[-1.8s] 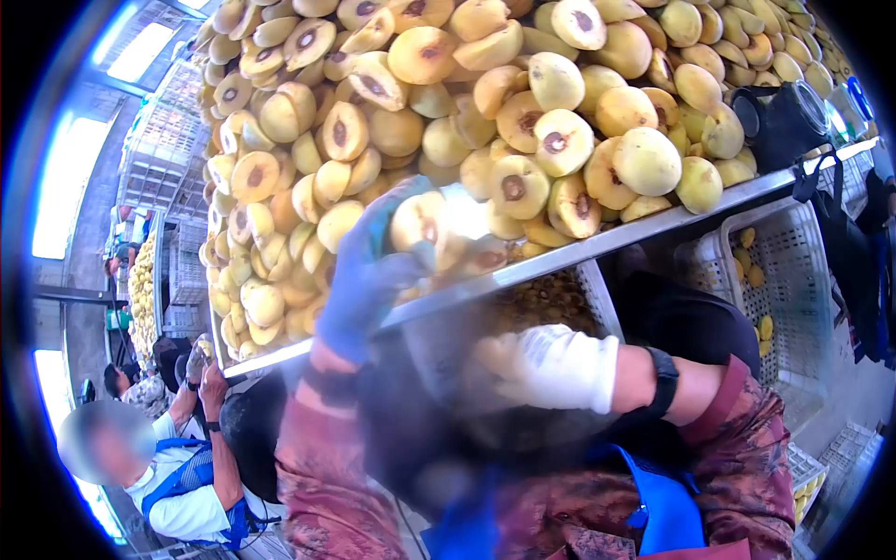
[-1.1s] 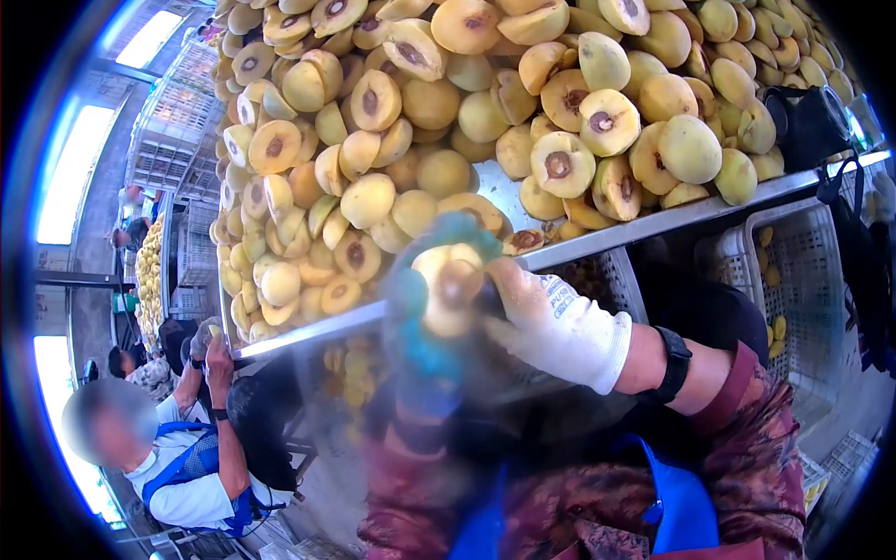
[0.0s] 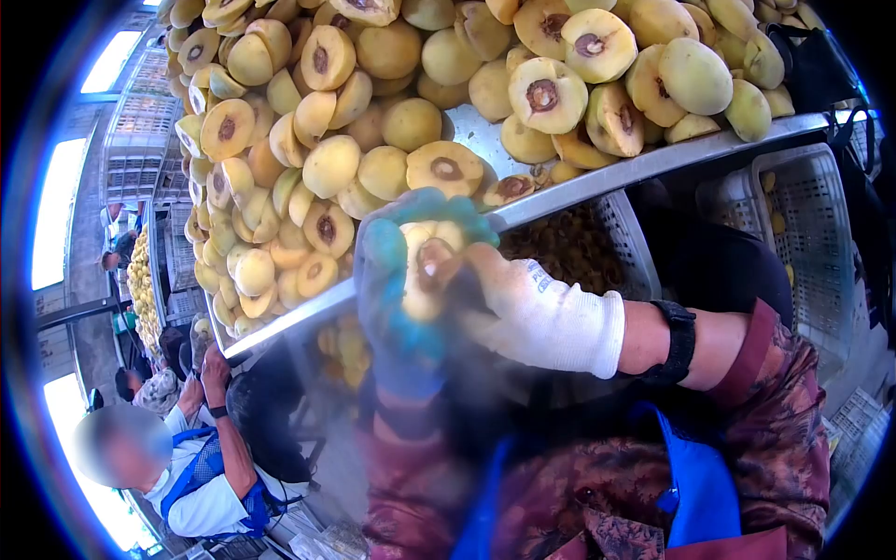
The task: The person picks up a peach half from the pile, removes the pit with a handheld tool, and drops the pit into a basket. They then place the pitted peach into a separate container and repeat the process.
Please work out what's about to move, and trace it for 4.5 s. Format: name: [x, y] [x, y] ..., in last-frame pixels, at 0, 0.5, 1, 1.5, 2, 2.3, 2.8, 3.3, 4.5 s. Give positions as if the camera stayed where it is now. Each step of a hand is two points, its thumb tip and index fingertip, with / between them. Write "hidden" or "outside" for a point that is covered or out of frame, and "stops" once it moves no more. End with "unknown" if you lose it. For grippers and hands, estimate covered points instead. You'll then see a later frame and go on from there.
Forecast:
black-handled pitting tool: [463, 288] [462, 288] [470, 301] [486, 327] [482, 331] [488, 335] [471, 357] [482, 321] hidden
yellow peach half: [430, 266] [432, 262] [445, 260] [445, 269] [439, 276] [444, 279] [453, 288] [423, 265] [319, 337]
left hand: [386, 236]/[428, 199] [395, 233]/[419, 203] [409, 249]/[441, 197] [453, 269]/[476, 223] [461, 280]/[480, 227] [474, 286]/[493, 250] [377, 273]/[474, 222] [331, 233]/[419, 183] [331, 329]/[321, 298]
right hand: [464, 315]/[465, 274] [461, 311]/[460, 277] [466, 339]/[468, 304] [469, 370]/[480, 355] [474, 370]/[481, 352] [476, 380]/[487, 367] [467, 403]/[502, 409] [476, 340]/[458, 291] [549, 281]/[536, 268]

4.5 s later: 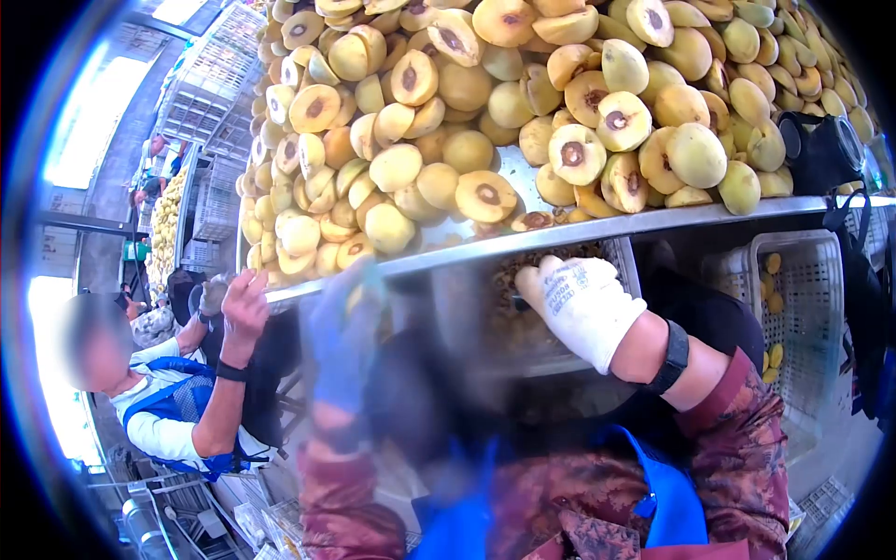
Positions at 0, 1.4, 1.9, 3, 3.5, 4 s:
black-handled pitting tool: hidden [496, 253] [488, 272] [477, 277] [469, 263] [469, 285]
yellow peach half: [389, 228] [456, 237] [462, 247] [453, 253] [437, 247] [446, 256]
left hand: [373, 288]/[367, 266] [411, 210]/[456, 185] [433, 235]/[447, 202] [421, 241]/[434, 209] [429, 233]/[426, 201] [418, 242]/[435, 209]
right hand: [548, 298]/[540, 285] [493, 271]/[506, 243] [486, 289]/[489, 256] [478, 287]/[478, 266] [469, 283]/[473, 254] [473, 305]/[469, 278]

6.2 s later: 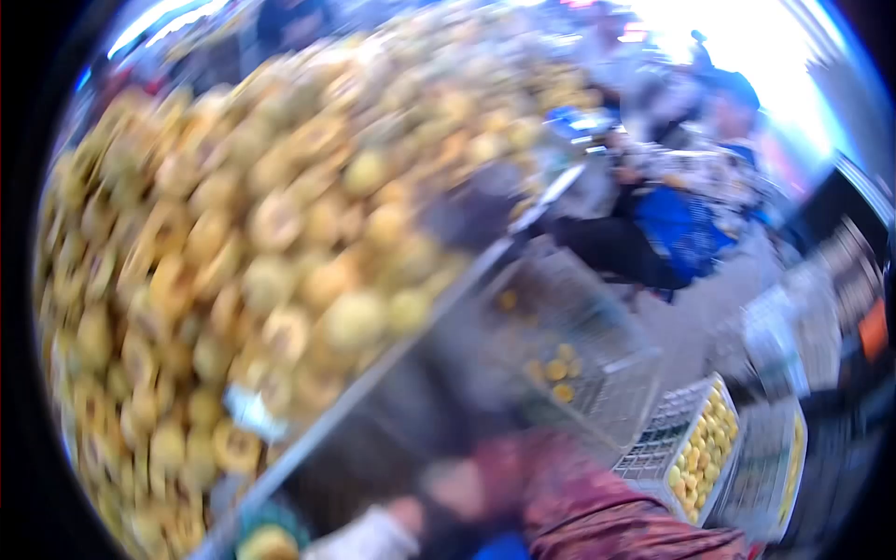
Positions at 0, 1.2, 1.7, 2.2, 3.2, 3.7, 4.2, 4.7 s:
black-handled pitting tool: hidden hidden hidden [267, 497] [273, 518] [292, 533] [301, 537] [309, 551]
yellow peach half: [237, 447] [237, 447] [241, 459] [239, 503] [245, 514] [259, 514] [260, 512] [261, 528]

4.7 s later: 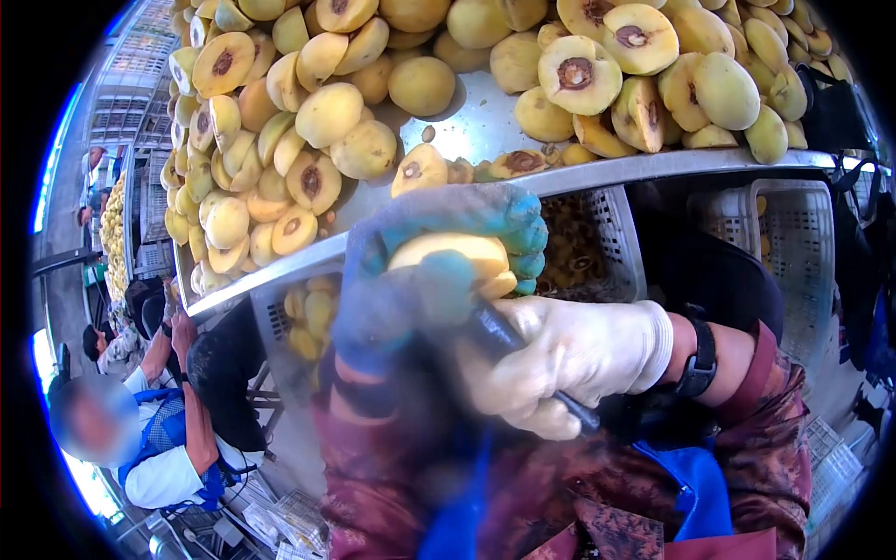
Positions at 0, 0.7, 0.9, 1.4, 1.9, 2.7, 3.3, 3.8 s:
black-handled pitting tool: [504, 340] [502, 327] [483, 293] hidden hidden [467, 219] [465, 226] [473, 270]
yellow peach half: [454, 262] [468, 231] [453, 215] hidden hidden hidden hidden hidden
yellow peach half: [330, 113] [330, 113] [330, 113] [330, 113] [334, 109] [392, 194] [419, 198] [437, 222]
left hand: [450, 263]/[493, 203] [373, 205]/[481, 151] [386, 182]/[460, 138] [256, 283]/[245, 253] [376, 118]/[308, 88] [316, 177]/[364, 134] [345, 191]/[408, 137] [389, 181]/[447, 150]
right hand: [478, 397]/[529, 398] [492, 381]/[507, 382] [473, 338]/[478, 321] [559, 270]/[551, 263] [531, 279]/[522, 267] [454, 259]/[470, 198] [453, 259]/[470, 216] [465, 310]/[469, 269]

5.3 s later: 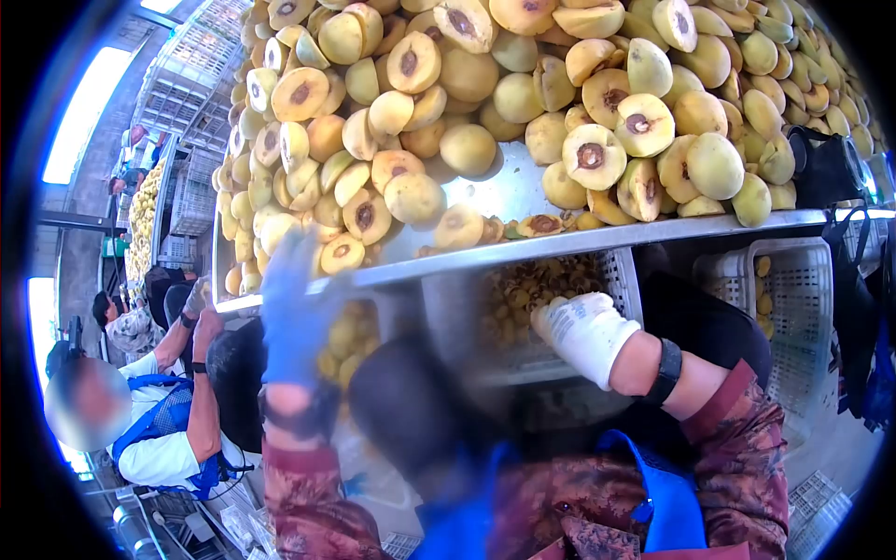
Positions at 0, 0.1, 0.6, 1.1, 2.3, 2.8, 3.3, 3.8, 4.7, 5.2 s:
black-handled pitting tool: hidden hidden [509, 296] [504, 273] hidden [520, 318] [508, 256] [494, 266] [467, 290] [493, 310]
yellow peach half: [413, 197] [413, 197] [400, 210] [471, 252] [376, 288] hidden hidden hidden hidden hidden
yellow peach half: [458, 228] [458, 228] [458, 228] [458, 228] [458, 228] [467, 224] [459, 220] [468, 249] [458, 262] [487, 270]
left hand: [341, 280]/[319, 234] [393, 245]/[401, 185] [369, 181]/[405, 159] [427, 220]/[470, 196] [357, 260]/[370, 240] [468, 232]/[461, 193] [460, 217]/[452, 176] [465, 232]/[460, 185] [435, 244]/[444, 209] [459, 238]/[482, 214]
right hand: [557, 335]/[551, 330] [550, 338]/[543, 333] [504, 323]/[504, 287] [497, 296]/[511, 262] [539, 338]/[530, 324] [533, 334]/[530, 304] [494, 282]/[509, 245] [487, 285]/[505, 257] [466, 303]/[470, 275] [486, 339]/[482, 317]

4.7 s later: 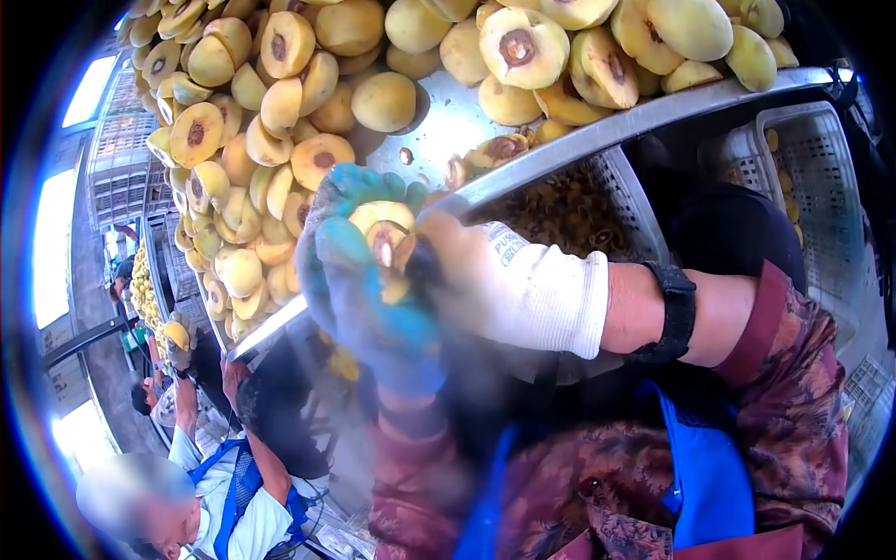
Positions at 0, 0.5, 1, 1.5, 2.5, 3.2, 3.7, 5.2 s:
black-handled pitting tool: [424, 266] [451, 288] [467, 294] [484, 335] hidden hidden hidden [436, 243]
yellow peach half: [385, 245] [421, 242] [420, 248] [410, 277] [281, 358] hidden hidden hidden
yellow peach half: [323, 161] [323, 161] [323, 161] [323, 161] [323, 161] [331, 160] [295, 196] [387, 236]
left hand: [332, 243]/[343, 188] [356, 223]/[393, 174] [419, 229]/[447, 189] [436, 278]/[457, 224] [293, 327]/[253, 299] [336, 171]/[319, 131] [282, 187]/[297, 165] [300, 243]/[347, 164]
right hand: [425, 284]/[423, 246] [446, 333]/[445, 297] [461, 351]/[456, 318] [463, 391]/[502, 387] [556, 271]/[548, 264] [519, 269]/[509, 235] [547, 247]/[538, 232] [451, 269]/[427, 220]

